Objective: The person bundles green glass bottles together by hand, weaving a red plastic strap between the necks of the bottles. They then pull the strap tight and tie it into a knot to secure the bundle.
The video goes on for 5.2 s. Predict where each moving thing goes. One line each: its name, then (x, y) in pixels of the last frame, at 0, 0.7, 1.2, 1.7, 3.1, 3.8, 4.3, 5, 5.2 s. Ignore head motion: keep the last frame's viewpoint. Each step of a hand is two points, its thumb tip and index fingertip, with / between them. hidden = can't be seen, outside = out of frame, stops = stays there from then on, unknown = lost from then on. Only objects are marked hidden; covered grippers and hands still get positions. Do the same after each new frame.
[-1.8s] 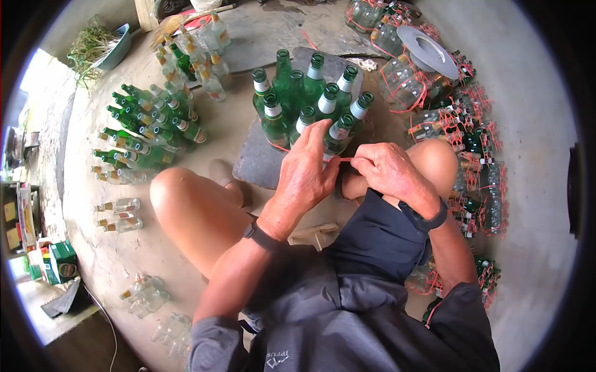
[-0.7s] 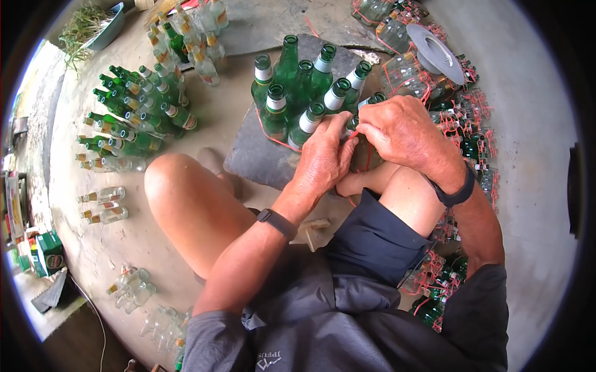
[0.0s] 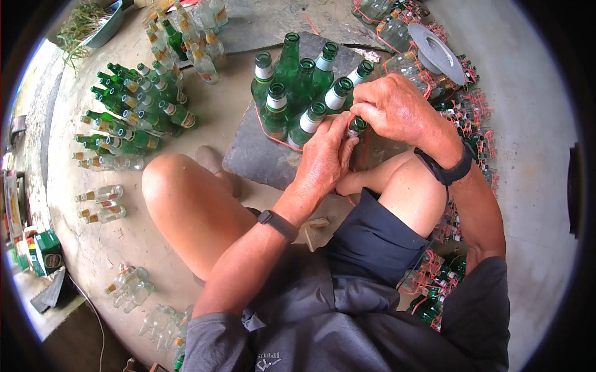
red plastic strap: (353, 133) (355, 137) (363, 140) (363, 148) (342, 83) (273, 97) (263, 100) (269, 99) (268, 97)
left hand: (352, 141)/(350, 113) (351, 141)/(348, 114) (351, 140)/(346, 115) (348, 154)/(358, 132) (319, 130)/(334, 141) (285, 123)/(306, 132) (275, 118)/(295, 124) (276, 110)/(295, 118) (276, 109)/(294, 118)
right hand: (359, 108)/(369, 110) (372, 127)/(379, 132) (373, 157)/(378, 158) (368, 163)/(374, 164) (409, 44)/(409, 51) (286, 28)/(290, 30) (265, 49)/(274, 44) (288, 40)/(298, 44) (289, 39)/(303, 42)

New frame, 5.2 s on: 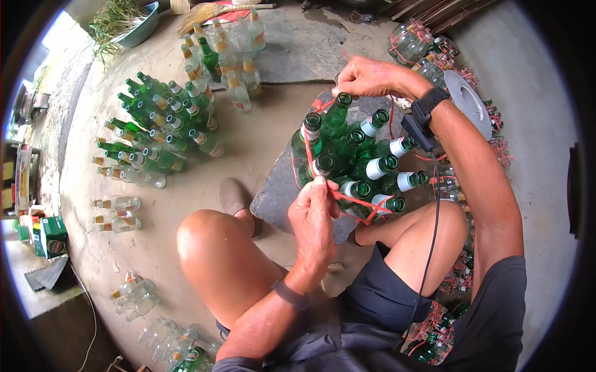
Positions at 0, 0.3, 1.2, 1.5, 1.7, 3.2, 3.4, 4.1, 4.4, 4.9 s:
red plastic strap: (310, 158) (310, 157) (336, 187) (345, 191) (347, 191) (349, 188) (352, 189) stops
left hand: (318, 177)/(335, 188) (319, 176)/(336, 186) (342, 201)/(337, 175) (363, 214)/(343, 175) (376, 221)/(348, 175) (367, 211)/(340, 190) (374, 225)/(359, 204) (386, 209)/(380, 189) stops
right hand: (336, 94)/(349, 98) (351, 98)/(366, 102) (409, 142)/(403, 145) (412, 186)/(401, 145) (413, 192)/(404, 145) (408, 188)/(418, 175) (408, 188)/(419, 185) (412, 188)/(419, 196) (411, 202)/(417, 208) (406, 206)/(408, 209)

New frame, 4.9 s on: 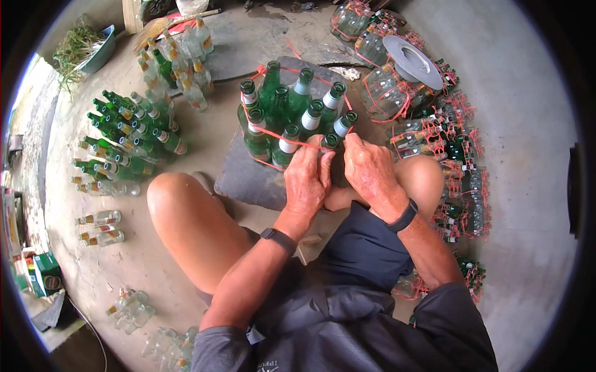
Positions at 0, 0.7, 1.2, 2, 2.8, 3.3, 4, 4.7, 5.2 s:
right hand: (349, 145)/(352, 147) (349, 158)/(351, 157) (332, 175)/(333, 173) (317, 137)/(326, 132) (328, 127)/(336, 126) (343, 133)/(346, 134) (348, 156)/(345, 148) (337, 169)/(336, 161) (323, 197)/(322, 191)

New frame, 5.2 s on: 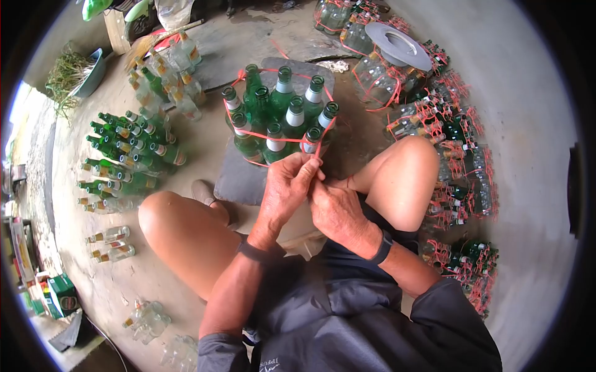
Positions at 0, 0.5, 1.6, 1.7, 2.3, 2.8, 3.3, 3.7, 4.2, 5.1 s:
red plastic strap: (291, 139) (283, 139) (267, 136) (268, 135) (274, 137) (276, 137) (280, 137) (284, 139) (288, 138) (294, 137)
left hand: (317, 159)/(319, 168) (298, 153)/(295, 157) (283, 141)/(276, 150) (283, 140)/(277, 150) (283, 142)/(279, 150) (283, 141)/(282, 152) (286, 140)/(285, 154) (293, 141)/(293, 155) (300, 141)/(302, 149) (299, 140)/(299, 151)
right hand: (315, 190)/(314, 185) (318, 204)/(318, 199) (296, 136)/(289, 133) (295, 135)/(289, 131) (305, 128)/(295, 132) (314, 131)/(312, 128) (318, 112)/(317, 107) (314, 104)/(324, 96) (297, 98)/(308, 95) (288, 92)/(297, 94)

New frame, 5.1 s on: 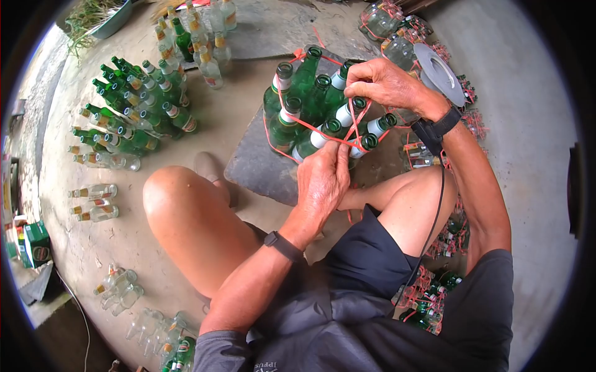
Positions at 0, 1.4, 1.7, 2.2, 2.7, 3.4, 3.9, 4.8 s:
left hand: (345, 145)/(340, 157) (316, 163)/(321, 172) (318, 165)/(322, 173) (312, 180)/(311, 184) (336, 147)/(339, 160) (328, 152)/(329, 163) (325, 157)/(323, 163) (335, 119)/(333, 119)
right hand: (348, 92)/(354, 96) (353, 87)/(351, 84) (339, 161)/(339, 163) (319, 162)/(323, 173) (317, 189)/(320, 194) (349, 150)/(359, 134) (349, 150)/(359, 134) (350, 152)/(359, 145)

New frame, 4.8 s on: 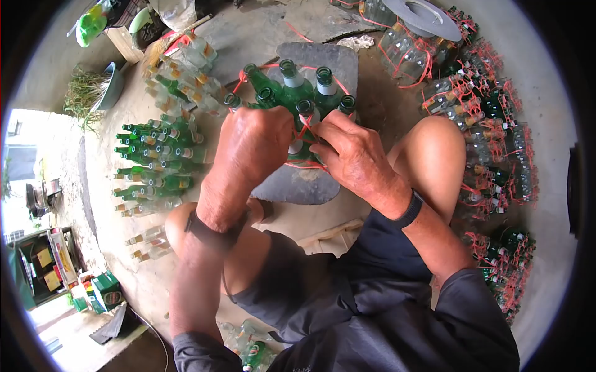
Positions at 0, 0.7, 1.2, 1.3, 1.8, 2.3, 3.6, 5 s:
red plastic strap: (304, 136) (302, 137) (300, 138) (299, 138) (302, 137) (308, 132) (291, 143) (268, 147)
left hand: (285, 124)/(285, 125) (279, 121)/(277, 123) (265, 136)/(267, 139) (264, 139)/(268, 141) (270, 144)/(271, 138) (282, 147)/(282, 143) (284, 156)/(287, 155) (277, 145)/(288, 155)
right hand: (318, 147)/(320, 138) (321, 148)/(318, 134) (320, 149)/(316, 133) (319, 149)/(317, 134) (321, 146)/(320, 128) (328, 128)/(325, 111) (337, 113)/(315, 94) (290, 135)/(287, 135)

